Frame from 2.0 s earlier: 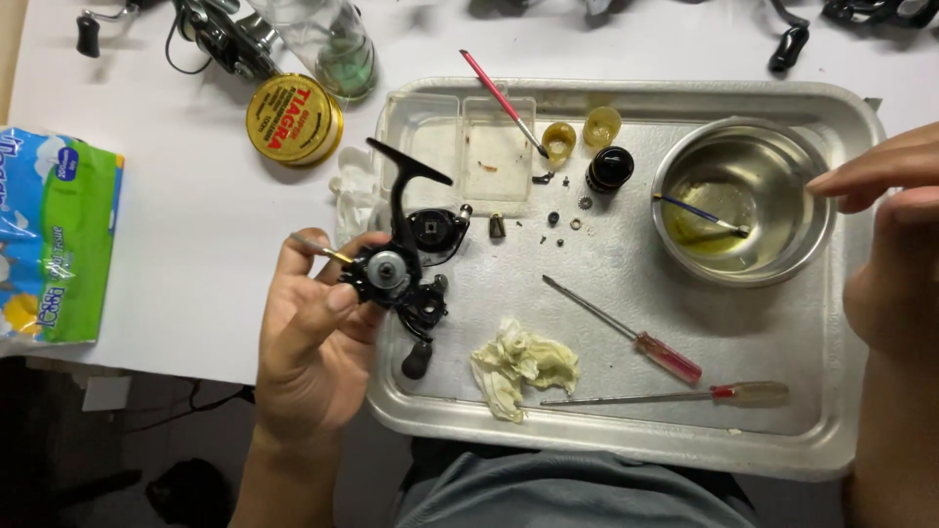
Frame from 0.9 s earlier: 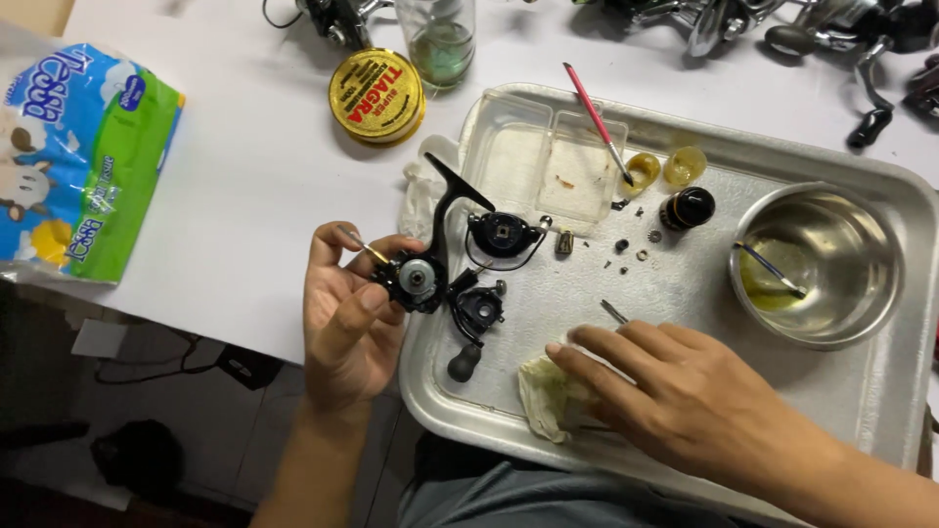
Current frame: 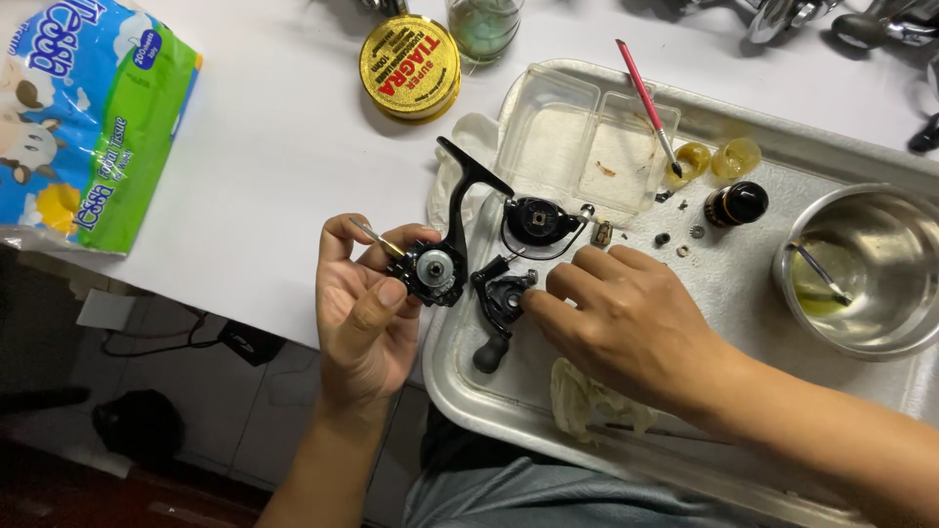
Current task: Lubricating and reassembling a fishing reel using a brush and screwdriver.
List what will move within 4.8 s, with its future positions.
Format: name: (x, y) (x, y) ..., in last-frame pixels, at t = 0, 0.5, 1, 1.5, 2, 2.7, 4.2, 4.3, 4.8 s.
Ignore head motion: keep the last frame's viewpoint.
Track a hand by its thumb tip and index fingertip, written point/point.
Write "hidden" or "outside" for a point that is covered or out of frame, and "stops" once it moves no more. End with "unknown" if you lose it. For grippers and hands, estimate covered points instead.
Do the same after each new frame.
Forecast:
black fishing reel body: (439, 260) (482, 273) (620, 321) (623, 322) (628, 318) (645, 305) (645, 305) (645, 305) hidden
black reel side cover: (506, 299) (590, 340) (691, 348) (697, 362) (697, 366) (708, 363) (713, 296) (719, 299) (754, 306)
pink-handled brush: (648, 107) (648, 107) (648, 107) (648, 107) (648, 107) (648, 107) (683, 84) (787, 60) outside
left hand: (399, 287)/(364, 245) (437, 302)/(400, 247) (590, 348)/(542, 292) (606, 359)/(570, 300) (617, 354)/(590, 294) (608, 339)/(606, 287) (758, 344)/(753, 270) (763, 343)/(755, 273) (795, 349)/(815, 281)
right hand: (547, 295)/(548, 305) (628, 358)/(629, 348) (749, 363)/(750, 367) (761, 386)/(758, 379) (763, 391)/(760, 381) (788, 389)/(771, 380) (693, 98)/(703, 99) (782, 83)/(790, 85) outside

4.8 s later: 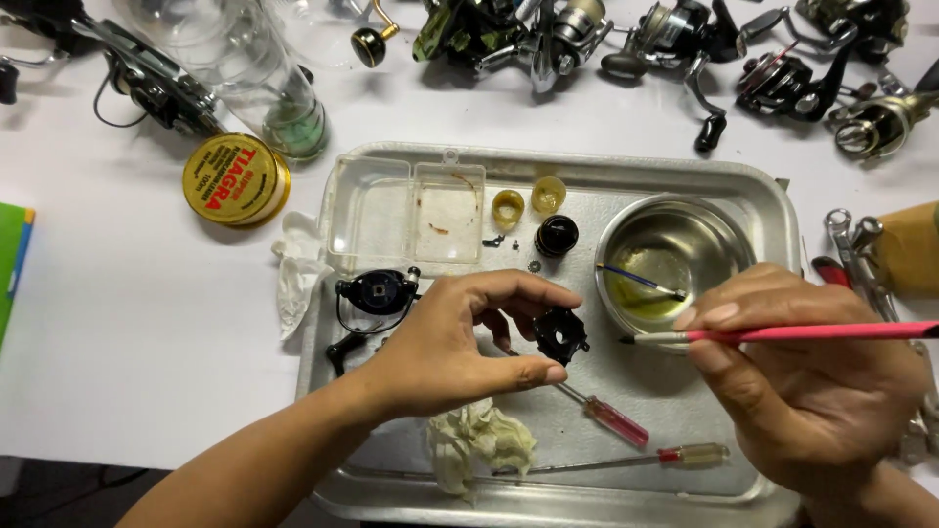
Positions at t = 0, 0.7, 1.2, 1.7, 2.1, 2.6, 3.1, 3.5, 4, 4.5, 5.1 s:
black reel side cover: (559, 334) (558, 350) (559, 356) (557, 356) (558, 355) (557, 358) stops
pink-handled brush: (785, 333) (690, 403) (708, 380) (685, 379) (680, 371) (672, 387) (679, 396) (672, 401) (674, 399) (682, 386) (686, 381)
left hand: (565, 377)/(578, 308) (555, 393)/(549, 322) (553, 397)/(558, 333) (555, 398)/(556, 331) (553, 397)/(556, 331) (552, 400)/(557, 334) stops
right hand: (700, 340)/(726, 319) (629, 394)/(631, 381) (636, 375)/(652, 368) (620, 375)/(631, 367) (618, 375)/(625, 366) (611, 377)/(621, 369) (616, 387)/(627, 376) (613, 402)/(617, 389) (605, 394)/(620, 384) (604, 393)/(627, 378) (627, 388)/(630, 375)

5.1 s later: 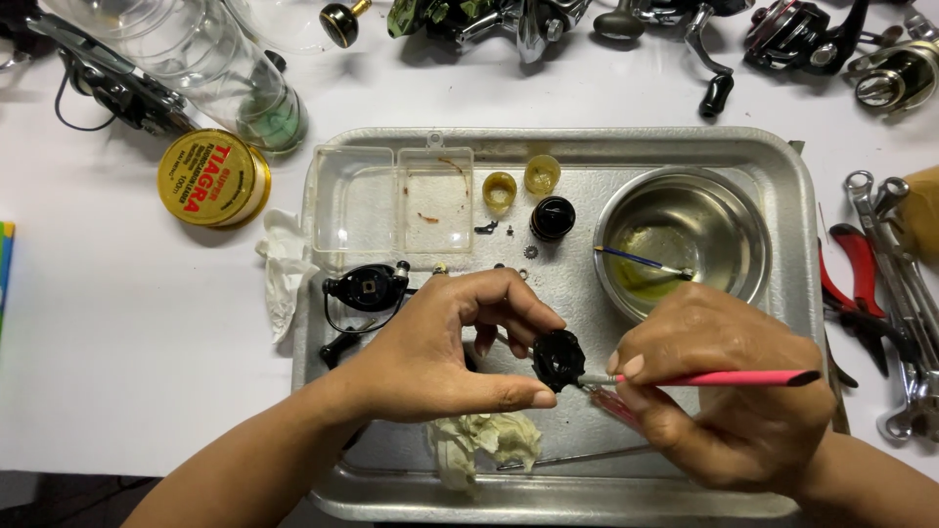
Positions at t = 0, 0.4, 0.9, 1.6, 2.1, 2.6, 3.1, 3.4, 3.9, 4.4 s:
black reel side cover: (558, 358) (557, 361) (557, 363) (559, 363) (563, 364) (561, 366) (561, 367) (563, 366) (559, 368) (271, 154)
pink-handled brush: (693, 378) (683, 375) (693, 374) (687, 394) (687, 407) (699, 397) (698, 399) (701, 385) (779, 282) (432, 167)
left hand: (549, 403)/(553, 332) (552, 405)/(555, 336) (551, 406)/(554, 337) (551, 405)/(556, 336) (549, 406)/(560, 336) (550, 407)/(560, 338) (552, 407)/(561, 338) (552, 405)/(561, 340) (548, 408)/(560, 342) (294, 202)/(240, 126)
right hand: (629, 385)/(632, 371) (611, 378)/(620, 369) (622, 369)/(632, 361) (608, 391)/(626, 376) (617, 406)/(624, 398) (616, 395)/(632, 379) (608, 390)/(632, 385) (619, 382)/(638, 371) (739, 283)/(768, 260) (527, 178)/(528, 147)

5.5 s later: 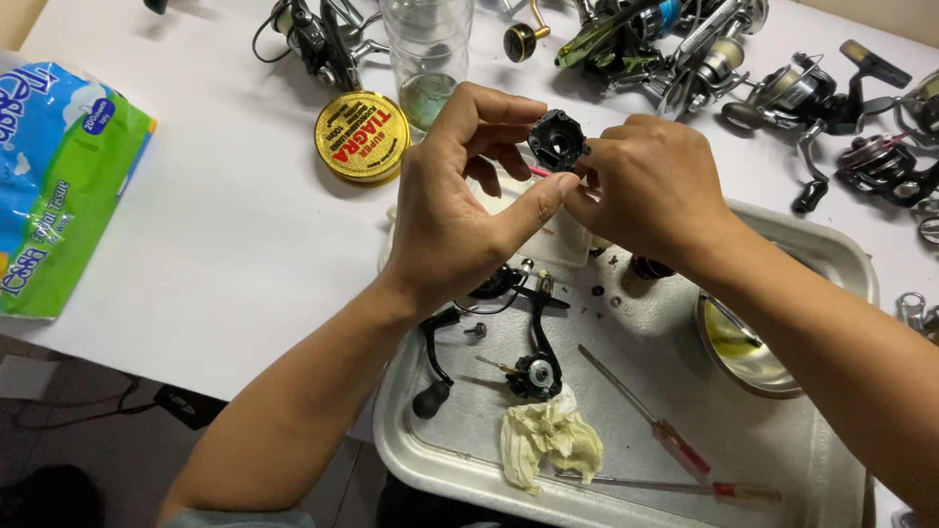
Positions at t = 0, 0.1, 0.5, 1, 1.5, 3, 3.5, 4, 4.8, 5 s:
black fishing reel body: (540, 365) (540, 365) (540, 365) (540, 365) (540, 365) (531, 365) (527, 367) (532, 367) (629, 338) (645, 342)
black reel side cover: (556, 141) (557, 141) (559, 145) (561, 148) (564, 150) (658, 393) (648, 403) (667, 410) (704, 363) (728, 356)
pink-handled brush: (549, 176) (536, 160) (575, 170) (573, 175) (566, 171) stops
left hand: (568, 180)/(539, 118) (570, 179)/(539, 116) (574, 183)/(541, 122) (570, 189)/(543, 126) (572, 189)/(548, 128) (511, 396)/(531, 342) (509, 402)/(525, 357) (520, 397)/(537, 354) (632, 379)/(654, 304) (645, 374)/(674, 298)
right hand: (574, 178)/(606, 187) (572, 181)/(597, 186) (578, 174)/(604, 183) (570, 189)/(600, 177) (563, 189)/(599, 145) (668, 401)/(658, 374) (658, 430)/(662, 409) (683, 431)/(692, 409) (691, 397)/(738, 370) (711, 387)/(763, 364)

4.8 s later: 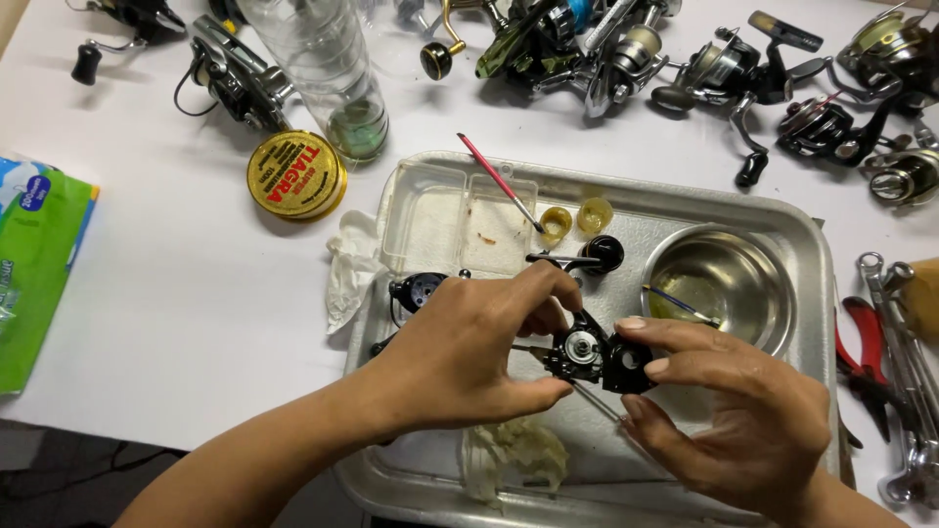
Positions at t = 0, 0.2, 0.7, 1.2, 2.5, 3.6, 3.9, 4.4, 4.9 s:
black fishing reel body: (581, 340) (603, 335) (582, 340) (575, 337) (582, 341) (589, 332) (591, 334) (602, 336) (608, 337)
black reel side cover: (628, 364) (649, 354) (601, 355) (583, 353) (592, 356) (597, 348) (597, 351) (603, 354) (612, 354)
left hand: (563, 388)/(569, 311) (576, 380)/(589, 302) (561, 373)/(585, 310) (559, 376)/(586, 311) (575, 383)/(586, 315) (581, 374)/(590, 317) (580, 374)/(588, 321) (586, 374)/(590, 322) (597, 369)/(597, 337)
right hand: (621, 399)/(656, 368) (638, 386)/(679, 359) (599, 390)/(619, 372) (589, 386)/(607, 365) (591, 383)/(610, 351) (609, 373)/(611, 337) (612, 374)/(610, 336) (613, 379)/(620, 343) (611, 382)/(659, 345)

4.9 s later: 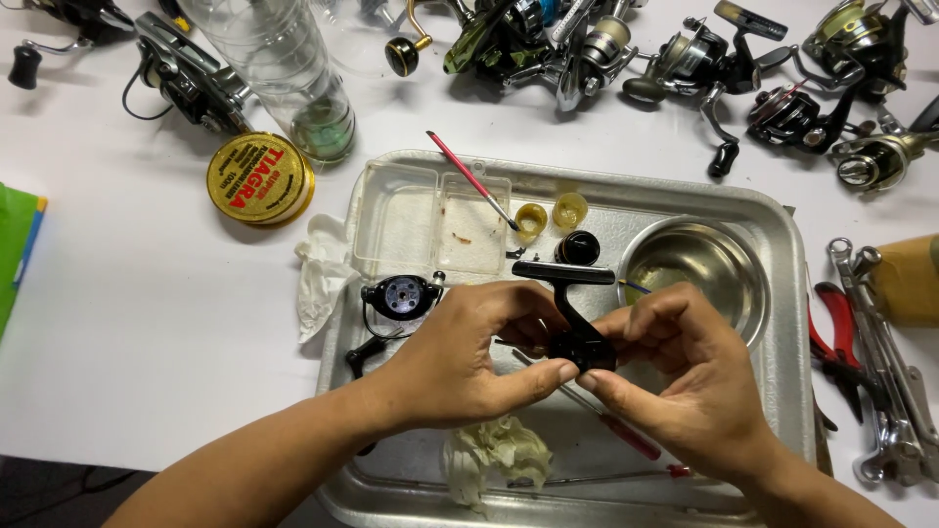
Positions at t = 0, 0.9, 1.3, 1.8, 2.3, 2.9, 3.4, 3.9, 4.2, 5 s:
black fishing reel body: (581, 336) (576, 326) (569, 331) (542, 301) (509, 264) (500, 252) (499, 253) (495, 252) (488, 248) (480, 243)
black reel side cover: (587, 352) (581, 341) (576, 344) (555, 319) (520, 278) (511, 264) (511, 265) (506, 263) (499, 258) (491, 253)
left hand: (571, 369)/(571, 337) (573, 361)/(572, 337) (573, 363)/(564, 351) (545, 329)/(521, 306) (508, 287)/(497, 263) (501, 278)/(495, 257) (501, 279)/(493, 255) (500, 277)/(484, 251) (494, 272)/(476, 244) (486, 268)/(479, 257)
right hand: (587, 380)/(633, 341) (594, 367)/(640, 328) (585, 367)/(626, 331) (601, 360)/(632, 334) (620, 342)/(638, 352) (609, 348)/(627, 358) (609, 345)/(627, 355) (591, 328)/(602, 330) (548, 321)/(557, 317) (528, 307)/(537, 312)

